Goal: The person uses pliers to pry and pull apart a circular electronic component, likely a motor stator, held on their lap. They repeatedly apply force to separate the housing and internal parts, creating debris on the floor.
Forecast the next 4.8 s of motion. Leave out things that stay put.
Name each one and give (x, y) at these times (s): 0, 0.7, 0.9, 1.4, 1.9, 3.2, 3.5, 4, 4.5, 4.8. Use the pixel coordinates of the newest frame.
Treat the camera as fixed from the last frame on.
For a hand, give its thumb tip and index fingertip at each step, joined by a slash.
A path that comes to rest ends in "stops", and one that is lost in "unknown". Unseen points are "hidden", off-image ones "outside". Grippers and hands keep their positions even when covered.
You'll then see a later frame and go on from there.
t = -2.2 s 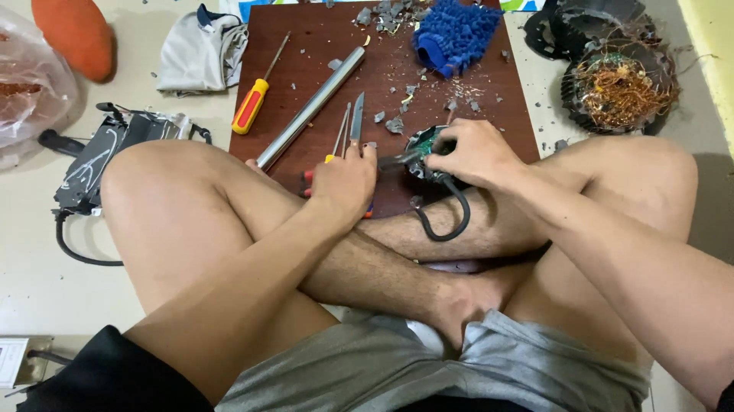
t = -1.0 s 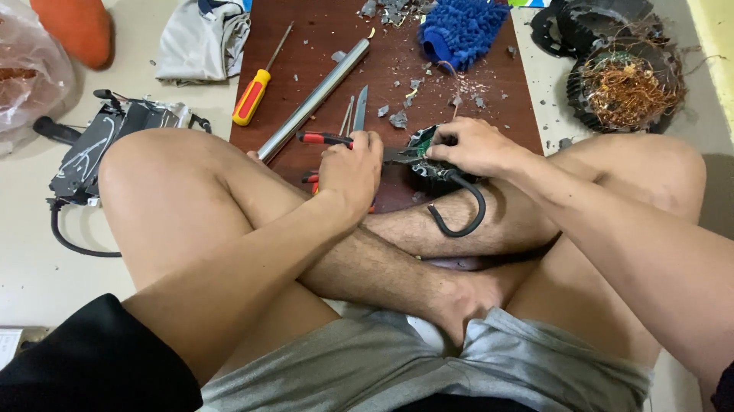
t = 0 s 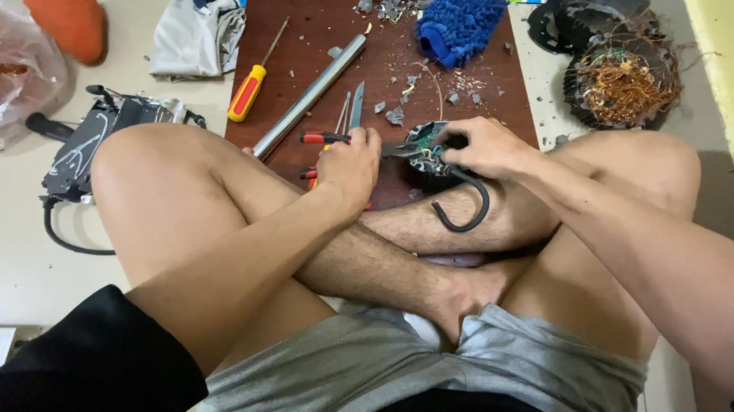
round black motor housing with green circuit board and cable: (434, 154) (429, 159) (428, 159) (430, 157) (425, 156) (441, 129) (440, 134) (432, 145) (427, 149) (434, 150)
red and black pliers: (362, 151) (359, 160) (361, 154) (369, 140) (360, 173) (419, 180) (396, 190) (349, 168) stops
left hand: (366, 157)/(366, 133) (362, 168)/(363, 143) (365, 160)/(366, 136) (384, 151)/(379, 137) (371, 167)/(366, 173) (433, 138)/(436, 159) (422, 184)/(418, 199) (358, 164)/(359, 169) (358, 170)/(362, 158) (359, 167)/(363, 151)
right hand: (444, 157)/(435, 144) (431, 151)/(424, 145) (436, 151)/(439, 147) (435, 149)/(437, 144) (431, 148)/(427, 142) (470, 119)/(478, 113) (469, 120)/(469, 112) (449, 124)/(455, 114) (420, 159)/(428, 111) (435, 155)/(435, 107)

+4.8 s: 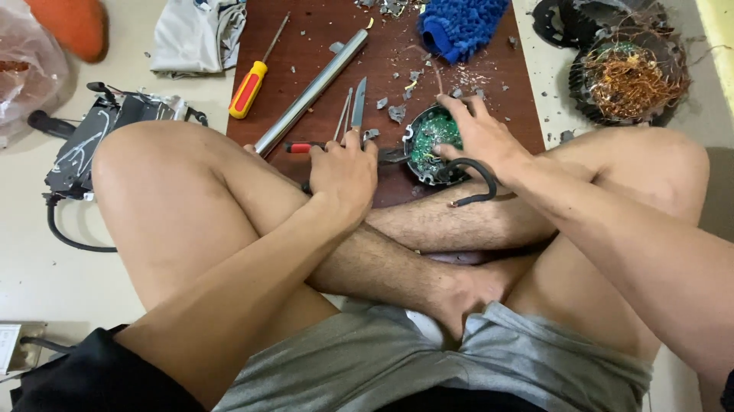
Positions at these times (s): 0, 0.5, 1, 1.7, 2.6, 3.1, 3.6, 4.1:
round black motor housing with green circuit board and cable: (437, 144) (439, 141) (438, 139) (437, 135) (441, 139) (432, 121) (444, 122) (447, 112)
red and black pliers: (350, 158) (362, 150) (373, 160) (379, 180) (428, 195) (436, 139) (389, 164) (379, 136)
left hand: (361, 161)/(365, 146) (372, 153)/(376, 138) (384, 161)/(389, 158) (404, 195)/(391, 193) (439, 175)/(447, 190) (435, 109)/(445, 111) (398, 168)/(400, 172) (403, 144)/(386, 147)
right hand: (437, 150)/(438, 100) (442, 144)/(446, 95) (442, 143)/(447, 94) (439, 131)/(452, 94) (456, 103)/(469, 108) (584, 197)/(592, 193) (464, 96)/(479, 101) (483, 97)/(482, 113)

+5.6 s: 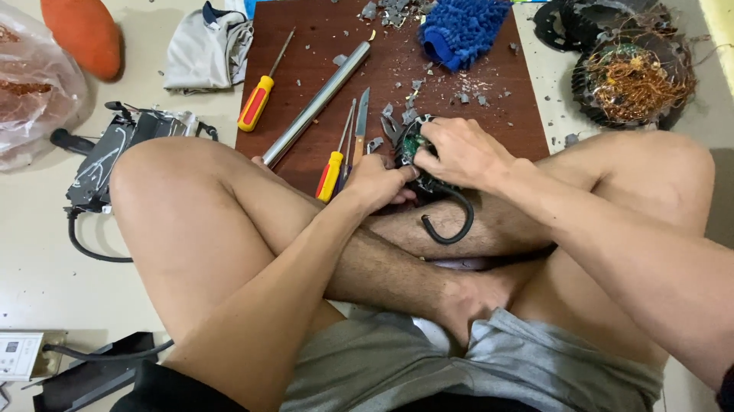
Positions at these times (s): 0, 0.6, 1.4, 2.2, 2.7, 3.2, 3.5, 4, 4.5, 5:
round black motor housing with green circuit board and cable: (425, 154) (428, 151) (437, 146) (432, 158) (431, 158) (439, 153) (439, 153) (439, 146) (450, 147) (450, 141)
left hand: (420, 172)/(409, 173) (418, 175)/(411, 181) (420, 164)/(410, 139) (412, 171)/(394, 146) (404, 172)/(395, 156) (423, 167)/(409, 147) (427, 175)/(408, 145) (426, 173)/(409, 139) (435, 162)/(411, 133) (430, 163)/(410, 133)
right hand: (415, 150)/(427, 147) (423, 166)/(434, 159) (431, 169)/(435, 159) (521, 117)/(513, 119) (555, 83)/(579, 87) (460, 144)/(468, 147) (464, 129)/(472, 113) (430, 171)/(451, 185) (461, 147)/(469, 172) (470, 143)/(480, 172)

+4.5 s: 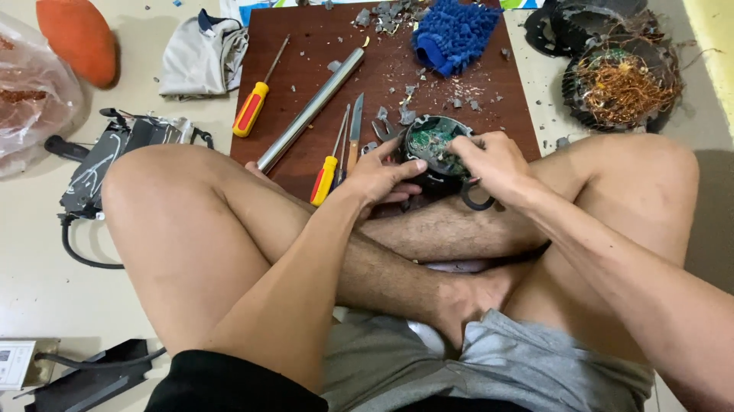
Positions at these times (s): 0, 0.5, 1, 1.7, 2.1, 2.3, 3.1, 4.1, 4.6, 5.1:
round black motor housing with green circuit board and cable: (438, 152) (438, 145) (427, 156) (418, 161) (421, 166) (418, 165) (418, 171) (418, 163) (440, 152) (443, 151)
left hand: (424, 166)/(400, 138) (419, 168)/(399, 138) (402, 164)/(395, 144) (389, 171)/(391, 137) (388, 173)/(401, 136) (389, 171)/(380, 135) (396, 175)/(396, 167) (392, 176)/(393, 156) (408, 156)/(403, 137) (403, 176)/(399, 171)
right hand: (449, 151)/(457, 176) (458, 148)/(468, 176) (439, 165)/(454, 185) (441, 164)/(445, 182) (434, 198)/(451, 153) (430, 189)/(435, 154) (421, 158)/(440, 153) (420, 187)/(413, 165) (456, 133)/(478, 122) (442, 148)/(463, 119)

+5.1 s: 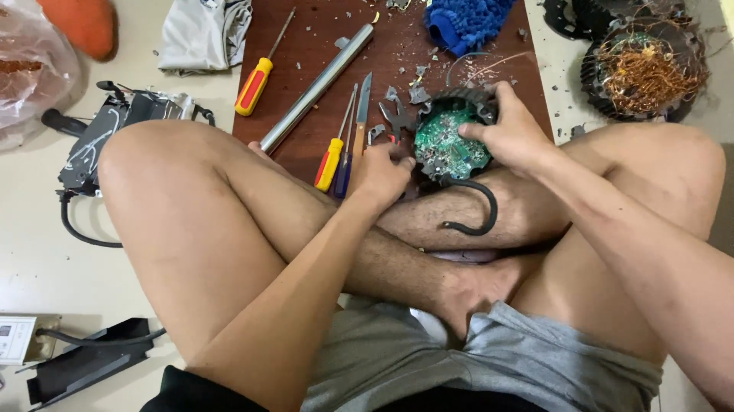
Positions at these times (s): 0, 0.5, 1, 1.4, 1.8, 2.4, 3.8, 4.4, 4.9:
round black motor housing with green circuit board and cable: (454, 137) (445, 142) (440, 141) (441, 139) (437, 135) (458, 130) (479, 122) (471, 131) (466, 134)
wooden-handled knife: (360, 125) (360, 125) (360, 125) (360, 125) (360, 125) (363, 125) (413, 150) (418, 179) (411, 182)
left hand: (411, 162)/(408, 157) (419, 176)/(414, 170) (413, 167)/(417, 164) (415, 166)/(414, 165) (414, 160)/(416, 163) (381, 168)/(364, 153) (397, 159)/(401, 161) (410, 181)/(416, 185) (431, 179)/(426, 179)
right hand: (454, 134)/(477, 104) (456, 137)/(471, 109) (448, 140)/(460, 111) (447, 140)/(459, 112) (444, 136)/(452, 106) (467, 119)/(480, 93) (497, 110)/(505, 98) (491, 127)/(484, 105) (476, 127)/(486, 112)

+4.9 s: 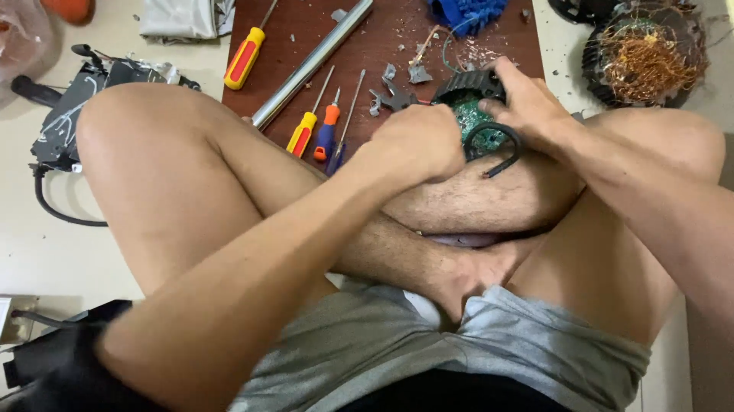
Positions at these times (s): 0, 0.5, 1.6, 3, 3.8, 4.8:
round black motor housing with green circuit board and cable: (471, 112) (475, 105) (475, 103) (466, 106) (463, 109) (455, 118)
wooden-handled knife: (416, 159) (409, 162) (420, 156) (410, 135) (385, 112) (385, 112)
left hand: (436, 157)/(431, 156) (397, 175)/(403, 174) (407, 162)/(409, 162) (390, 148)/(394, 157) (447, 128)/(430, 129) (436, 141)/(424, 121)
right hand: (483, 104)/(494, 89) (490, 93)/(499, 79) (487, 92)/(496, 71) (481, 91)/(491, 73) (478, 99)/(488, 84) (460, 67)/(460, 102)

